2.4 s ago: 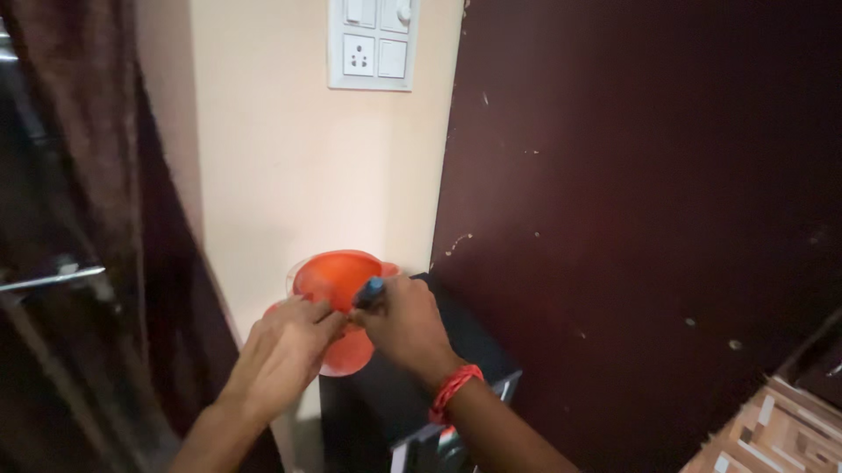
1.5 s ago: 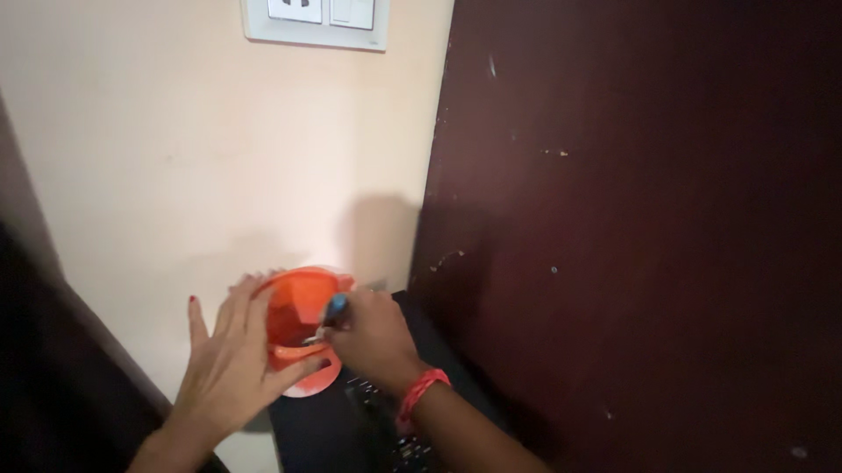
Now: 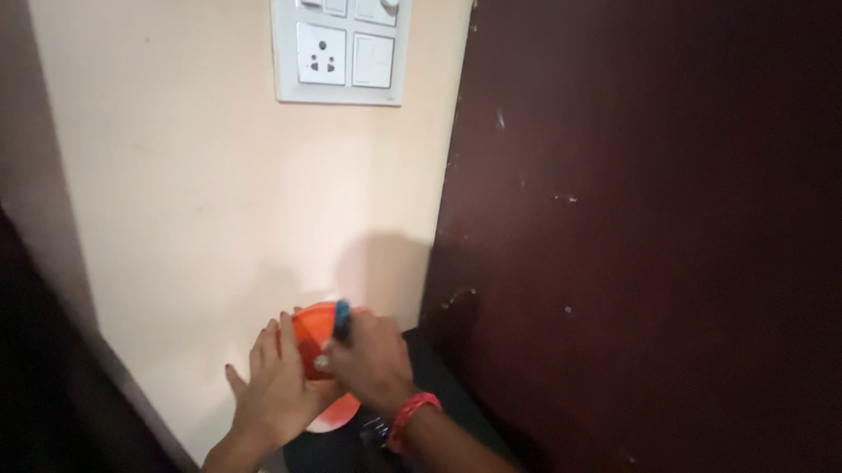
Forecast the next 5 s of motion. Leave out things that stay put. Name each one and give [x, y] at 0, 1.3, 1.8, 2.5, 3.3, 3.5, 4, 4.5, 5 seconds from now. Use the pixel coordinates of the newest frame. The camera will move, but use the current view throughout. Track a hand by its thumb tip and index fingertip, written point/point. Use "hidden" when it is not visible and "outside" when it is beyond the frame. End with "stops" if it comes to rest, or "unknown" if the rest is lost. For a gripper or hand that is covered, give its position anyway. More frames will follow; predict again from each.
blue-handled paintbrush: [338, 338] outside outside outside outside outside outside outside outside
left hand: [353, 382]/[277, 317] outside outside outside outside outside outside outside outside
right hand: [331, 345]/[344, 346] outside outside outside outside outside outside outside outside

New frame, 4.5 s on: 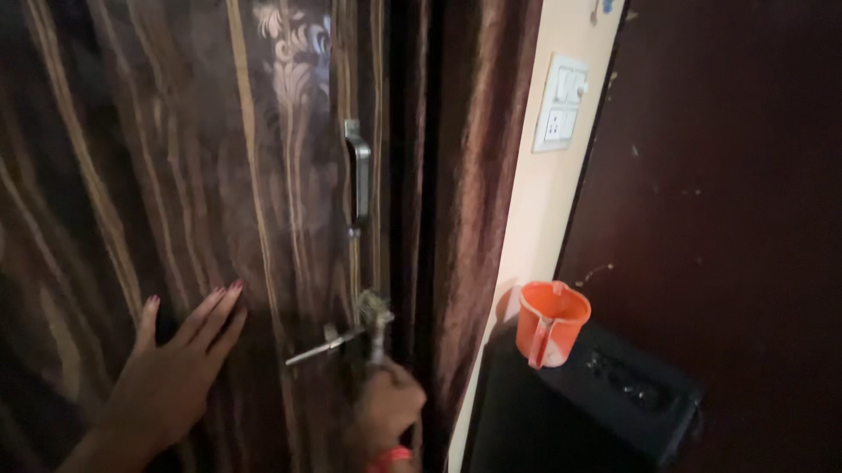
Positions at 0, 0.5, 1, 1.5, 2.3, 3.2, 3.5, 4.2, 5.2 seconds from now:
blue-handled paintbrush: [376, 344] [251, 388] [309, 379] [148, 442] [22, 454] outside [132, 402] outside outside
left hand: [198, 382]/[236, 314] [163, 396]/[210, 325] [147, 419]/[184, 337] [75, 444]/[108, 348] outside outside outside outside outside
right hand: [380, 369]/[378, 358] [257, 410]/[253, 394] [322, 404]/[316, 385] [161, 459]/[158, 442] [74, 468]/[60, 457] outside [142, 426]/[142, 415] outside outside

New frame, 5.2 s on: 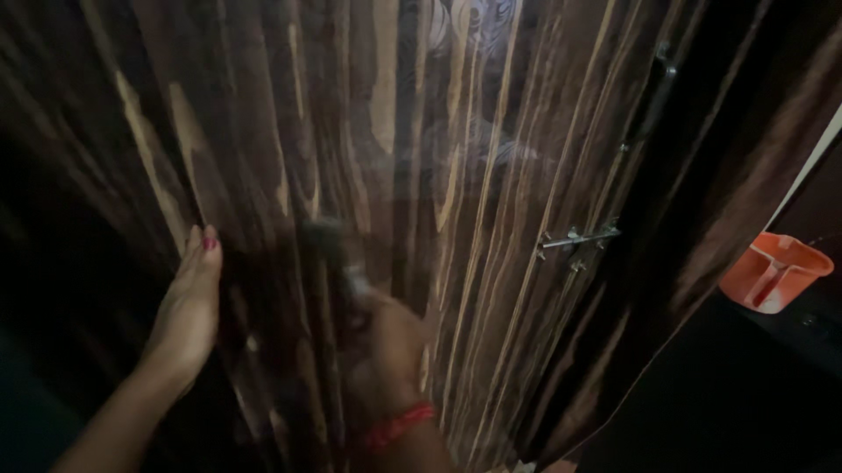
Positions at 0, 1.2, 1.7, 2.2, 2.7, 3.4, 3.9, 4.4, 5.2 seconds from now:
blue-handled paintbrush: [354, 280] [238, 288] [107, 293] [272, 259] [87, 279] [396, 242] [356, 226] [467, 225] [567, 224]
left hand: [213, 229]/[199, 232] outside outside outside [35, 200]/[16, 178] [180, 164]/[149, 168] [256, 165]/[229, 170] [362, 164]/[334, 156] [430, 166]/[395, 164]
right hand: [363, 295]/[360, 285] [253, 314]/[247, 293] [156, 321]/[151, 307] [276, 287]/[270, 276] [134, 294]/[130, 284] [387, 266]/[395, 250] [373, 244]/[362, 234] [466, 250]/[463, 235] [548, 239]/[544, 226]

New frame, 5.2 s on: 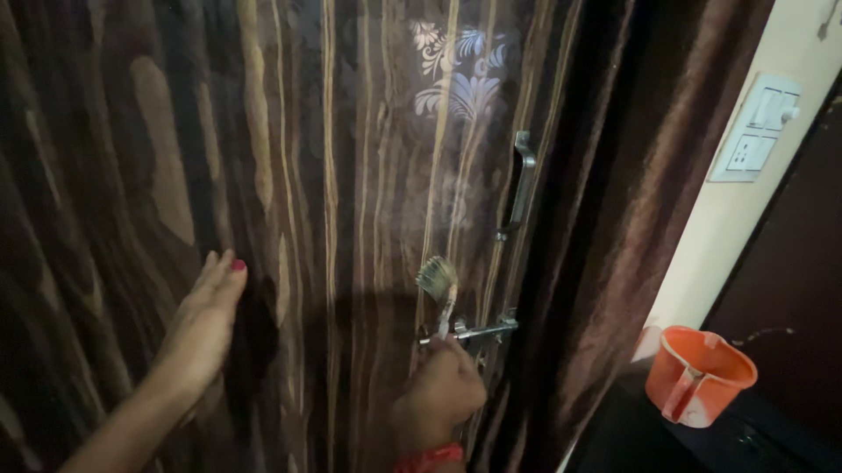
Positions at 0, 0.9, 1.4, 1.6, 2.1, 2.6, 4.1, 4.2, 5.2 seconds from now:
blue-handled paintbrush: [445, 322] [479, 293] [403, 312] [482, 292] [530, 281] [554, 251] [636, 194] [657, 164] [642, 192]
left hand: [242, 260]/[225, 253] [327, 247]/[313, 247] [397, 245]/[380, 241] [412, 239]/[389, 241] [434, 242]/[410, 239] [427, 216]/[404, 214] [520, 214]/[517, 156] [521, 216]/[520, 157] [504, 226]/[517, 154]
right hand: [420, 341]/[420, 324] [482, 308]/[480, 299] [417, 326]/[410, 312] [490, 305]/[483, 303] [539, 298]/[537, 291] [559, 269]/[555, 254] [650, 231]/[646, 211] [662, 194]/[660, 175] [657, 221]/[662, 206]

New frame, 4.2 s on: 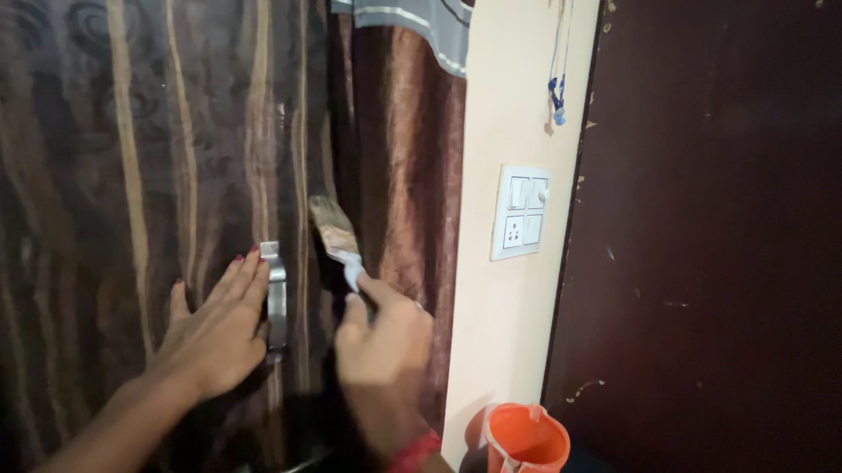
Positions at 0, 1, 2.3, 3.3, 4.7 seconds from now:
blue-handled paintbrush: [351, 267] [351, 295] [212, 389] [272, 378] outside
left hand: [262, 326]/[261, 259] [242, 341]/[256, 256] [151, 335]/[163, 265] outside outside
right hand: [356, 299]/[362, 276] [366, 326]/[377, 307] [227, 403]/[236, 389] [274, 410]/[271, 392] outside

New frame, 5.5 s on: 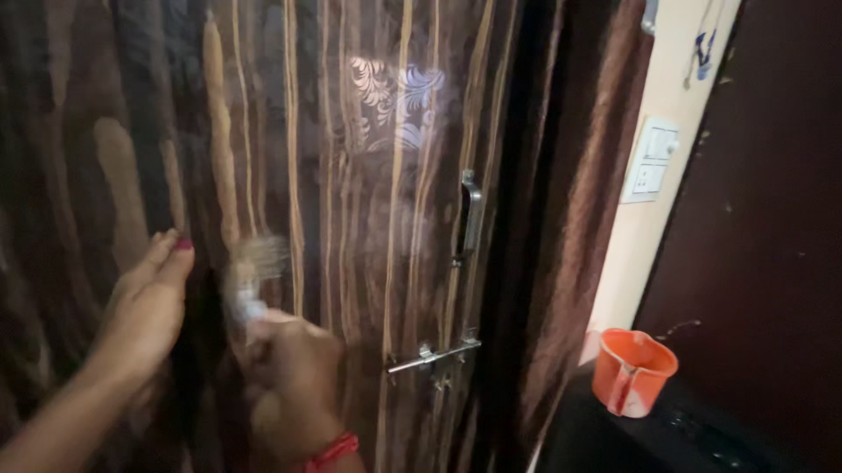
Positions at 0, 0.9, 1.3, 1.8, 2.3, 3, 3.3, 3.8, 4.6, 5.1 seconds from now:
blue-handled paintbrush: [249, 304] [298, 276] [376, 269] [134, 326] [318, 317] [2, 337] [120, 345] outside outside outside
left hand: [182, 239]/[172, 226] [283, 287]/[277, 241] [210, 304]/[201, 244] [63, 318]/[54, 264] [8, 312]/[14, 270] outside outside outside outside outside
right hand: [260, 322]/[255, 311] [317, 275]/[317, 264] [382, 285]/[386, 266] [129, 351]/[141, 330] [315, 339]/[331, 315] [15, 370]/[34, 335] [102, 386]/[138, 353] outside outside outside

